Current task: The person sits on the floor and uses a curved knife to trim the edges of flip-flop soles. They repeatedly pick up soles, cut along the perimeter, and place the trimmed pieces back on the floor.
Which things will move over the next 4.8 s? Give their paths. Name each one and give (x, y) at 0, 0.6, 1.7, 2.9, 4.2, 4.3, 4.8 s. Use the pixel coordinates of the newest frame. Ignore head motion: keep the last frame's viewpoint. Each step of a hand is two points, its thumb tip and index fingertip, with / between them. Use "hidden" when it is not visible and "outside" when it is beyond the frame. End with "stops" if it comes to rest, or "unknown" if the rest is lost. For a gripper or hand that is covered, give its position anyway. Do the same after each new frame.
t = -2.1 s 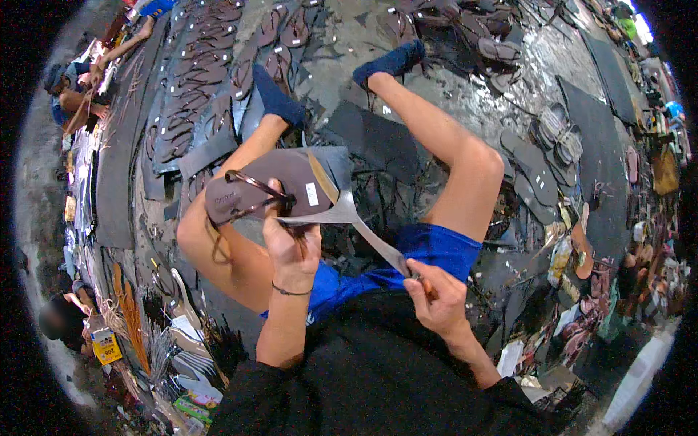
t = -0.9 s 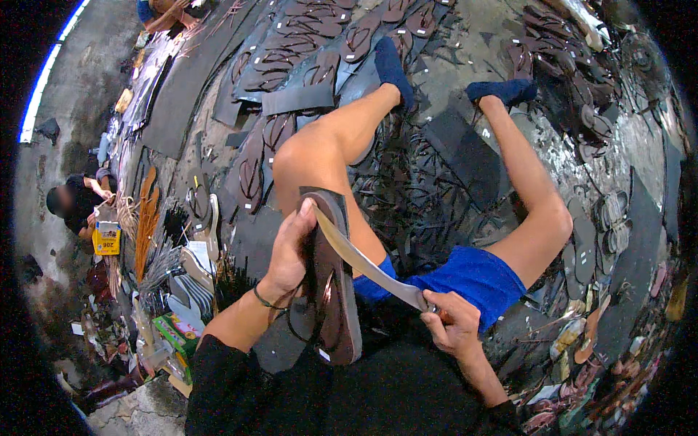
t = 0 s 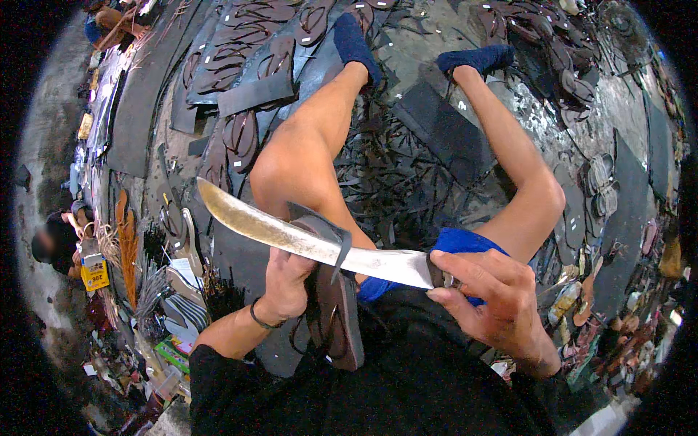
curved knife with orange handle: (333, 253) (297, 233) (385, 254) (533, 198) (492, 180) (485, 196) (458, 194)
brown flip-flop: (334, 296) (358, 306) (323, 213) (577, 99) stops
brown flip-flop with dark rubber backing: (442, 131) (442, 131) (442, 131) (433, 156) (404, 229) (409, 228) (410, 241)
thin dark rubber strip: hidden hidden hidden hidden (408, 274) (413, 274) (435, 273)
left hand: (308, 244)/(319, 228) (377, 263)/(378, 236) (333, 227)/(352, 213) (423, 144)/(441, 135) (399, 282)/(396, 260) (401, 280)/(396, 257) (406, 281)/(373, 234)
right hand: (434, 294)/(442, 255) (394, 244)/(382, 223) (428, 310)/(437, 291) (506, 218)/(495, 209) (455, 236)/(468, 230) (458, 236)/(472, 229) (469, 255)/(481, 235)

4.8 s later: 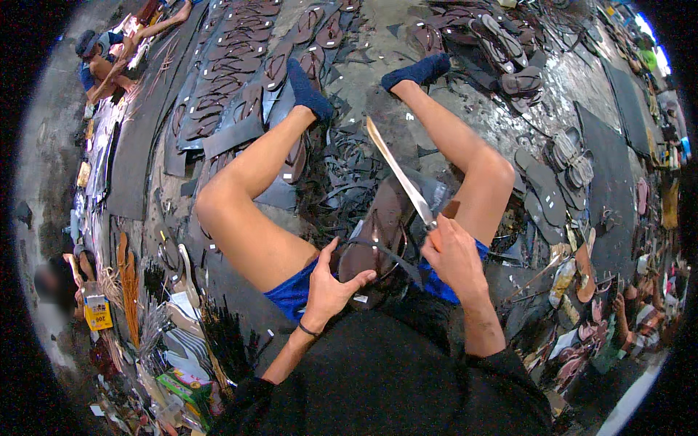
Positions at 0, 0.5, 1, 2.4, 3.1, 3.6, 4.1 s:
curved knife with orange handle: (409, 187) (485, 141) (428, 119) (296, 220) (299, 135) (310, 223) (314, 236)
brown flip-flop with dark rubber backing: (376, 240) (366, 211) (286, 152) (283, 220) (301, 246) (255, 261) (271, 258)
long gray rubber offcut: hidden hidden hidden (326, 206) (367, 171) (385, 156) (385, 156)
thin dark rubber strip: (401, 263) (442, 239) (396, 218) hidden hidden hidden hidden
left hand: (375, 273)/(340, 236) (357, 247)/(353, 238) (290, 167)/(291, 156) (285, 248)/(303, 235) (310, 288)/(316, 275) (236, 205)/(252, 202) (275, 230)/(286, 222)
right hand: (431, 241)/(440, 221) (515, 211)/(518, 194) (445, 200)/(451, 176) (360, 264)/(355, 242) (309, 152)/(312, 166) (378, 267)/(374, 245) (387, 260)/(385, 235)

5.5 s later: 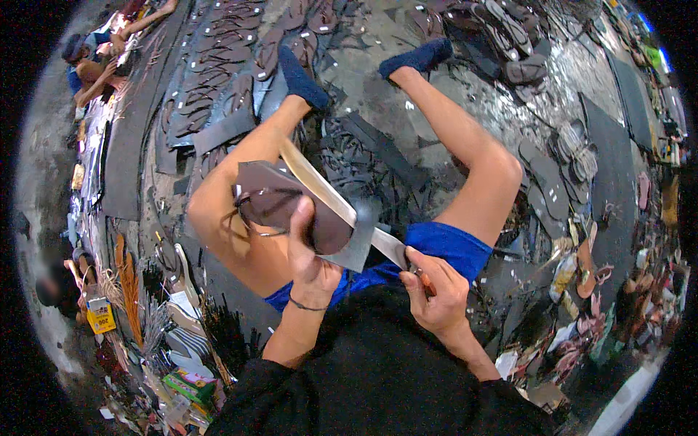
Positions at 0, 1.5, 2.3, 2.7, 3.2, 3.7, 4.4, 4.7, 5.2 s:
curved knife with orange handle: (347, 213) (315, 270) (250, 221) (383, 167) (541, 48) hidden hidden hidden hidden
brown flip-flop with dark rubber backing: (292, 209) (273, 284) (299, 287) (301, 240) outside hidden hidden hidden hidden
long rubber sheet with brown flip-flops: (216, 65) (216, 65) (216, 65) (216, 65) (216, 65) (216, 65) (216, 65) (163, 36) (219, 22)
left hand: (296, 207)/(317, 191) (219, 219)/(231, 210) (300, 254)/(299, 233) (275, 189)/(274, 175) (211, 142)/(216, 128) (190, 156)/(195, 154) (178, 126)/(181, 131) (121, 89)/(124, 92) (175, 134)/(189, 136)
right hand: (400, 274)/(410, 251) (385, 306)/(381, 286) (333, 242)/(333, 223) (388, 242)/(379, 239) (526, 71)/(495, 64) (529, 211)/(537, 209) (227, 99)/(230, 90) (204, 82)/(214, 82) (230, 41)/(239, 46)

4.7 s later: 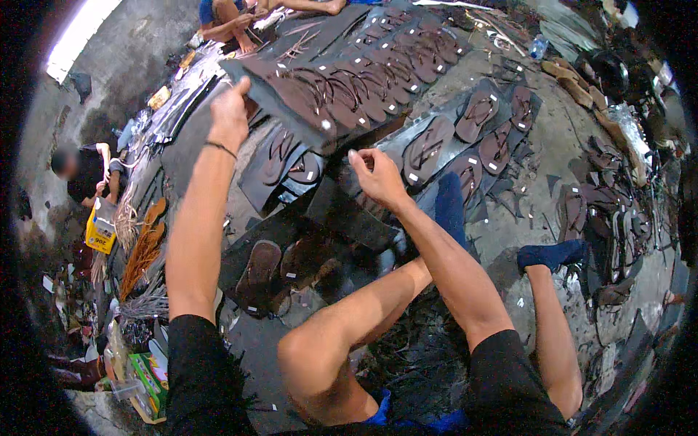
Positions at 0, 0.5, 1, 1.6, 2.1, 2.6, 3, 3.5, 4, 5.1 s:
long rubber sheet with brown flip-flops: (360, 85) (447, 131) (581, 270) (542, 299) (535, 290) (547, 261) (553, 252) (552, 281) (551, 278) (553, 288)
left hand: (249, 82)/(251, 88) (294, 209)/(306, 211) (499, 347)/(499, 353) (460, 400)/(460, 387) (474, 382)/(460, 366) (481, 343)/(473, 330) (491, 268)/(468, 276) (478, 321)/(467, 303) (475, 321)/(470, 301) (498, 330)/(490, 313)
right hand: (353, 152)/(361, 153) (426, 149)/(425, 154) (604, 335)/(601, 321) (501, 387)/(524, 377) (502, 378)/(523, 376) (534, 323)/(540, 330) (519, 349)/(544, 335) (540, 348)/(536, 344) (541, 338)/(540, 334) (559, 341)/(555, 335)

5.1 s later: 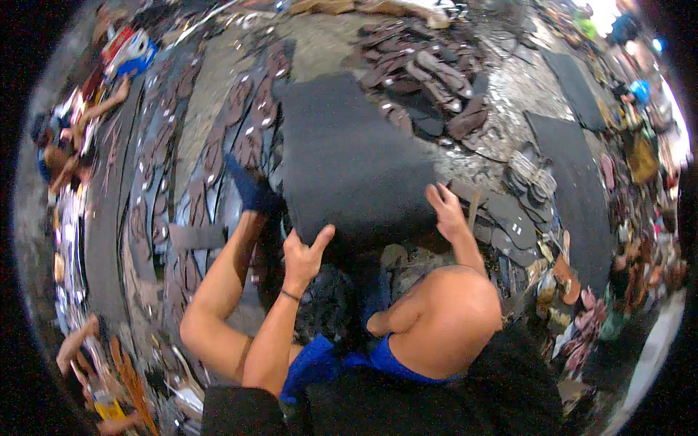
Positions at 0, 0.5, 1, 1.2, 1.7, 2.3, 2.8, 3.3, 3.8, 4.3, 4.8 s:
curved knife with orange handle: hidden hidden (469, 233) (475, 248) (502, 198) (518, 198) (509, 227) (500, 219) (450, 241) (472, 229) (523, 255)
long rubber sheet with brown flip-flops: (349, 163) (336, 159) (369, 78) (428, 71) (429, 132) (427, 146) (427, 146) (427, 146) (427, 146) (402, 153) (426, 150)
gray sharpening stone: hidden hidden (469, 195) (469, 195) (469, 195) (480, 195) (464, 231) (459, 222) (468, 238) stops
brown flip-flop with gray rubber backing: hidden hidden hidden hidden hidden hidden hidden hidden hidden (313, 183) (338, 151)
left hand: (332, 229)/(322, 222) (328, 223)/(327, 225) (409, 50)/(409, 29) (396, 130)/(414, 117) (429, 187)/(426, 182) (459, 194)/(456, 193) (447, 239)/(443, 224) (441, 222)/(435, 211) (439, 254)/(437, 234) (318, 236)/(290, 227) (317, 182)/(322, 185)
right hand: (417, 193)/(419, 191) (394, 190)/(407, 193) (459, 262)/(479, 257) (463, 270)/(476, 266) (489, 207)/(495, 213) (498, 211)/(493, 214) (489, 229)/(488, 238) (476, 232)/(483, 233) (451, 260)/(444, 265) (463, 257)/(473, 244) (446, 304)/(444, 300)

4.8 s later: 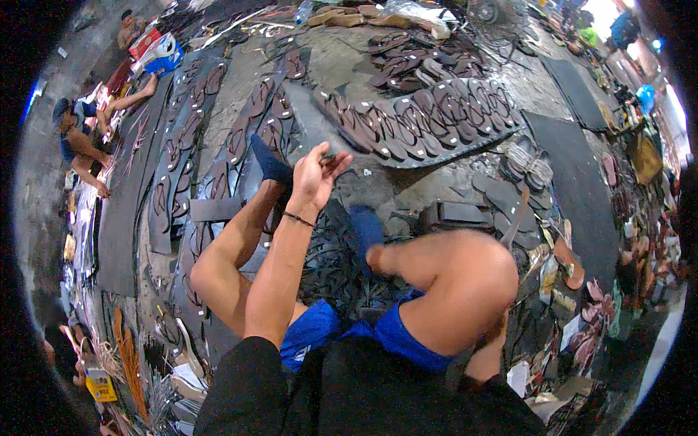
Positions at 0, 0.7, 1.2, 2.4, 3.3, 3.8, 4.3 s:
curved knife with orange handle: (515, 223) (357, 254) (314, 208) (411, 217) (345, 218) (343, 211) (319, 174)
long rubber sheet with brown flip-flops: (414, 125) (394, 160) (369, 149) (419, 150) (402, 146) (384, 150) (385, 140)
rectangular gray rubber offcut: hidden (294, 210) (298, 220) (208, 218) stops
brown flip-flop with gray rubber backing: (340, 122) (327, 189) (329, 190) (331, 191) (313, 202) (321, 208) (313, 205)
left hand: (323, 145)/(327, 150) (309, 229)/(316, 243) (303, 232)/(313, 246) (352, 209)/(358, 220) (316, 212)/(327, 214) (326, 218)/(338, 219) (318, 214)/(331, 216)
right hand: (443, 274)/(442, 273) (373, 300)/(377, 289) (325, 243)/(331, 238) (399, 271)/(401, 267) (365, 260)/(374, 260) (353, 254)/(355, 240) (350, 231)/(352, 221)

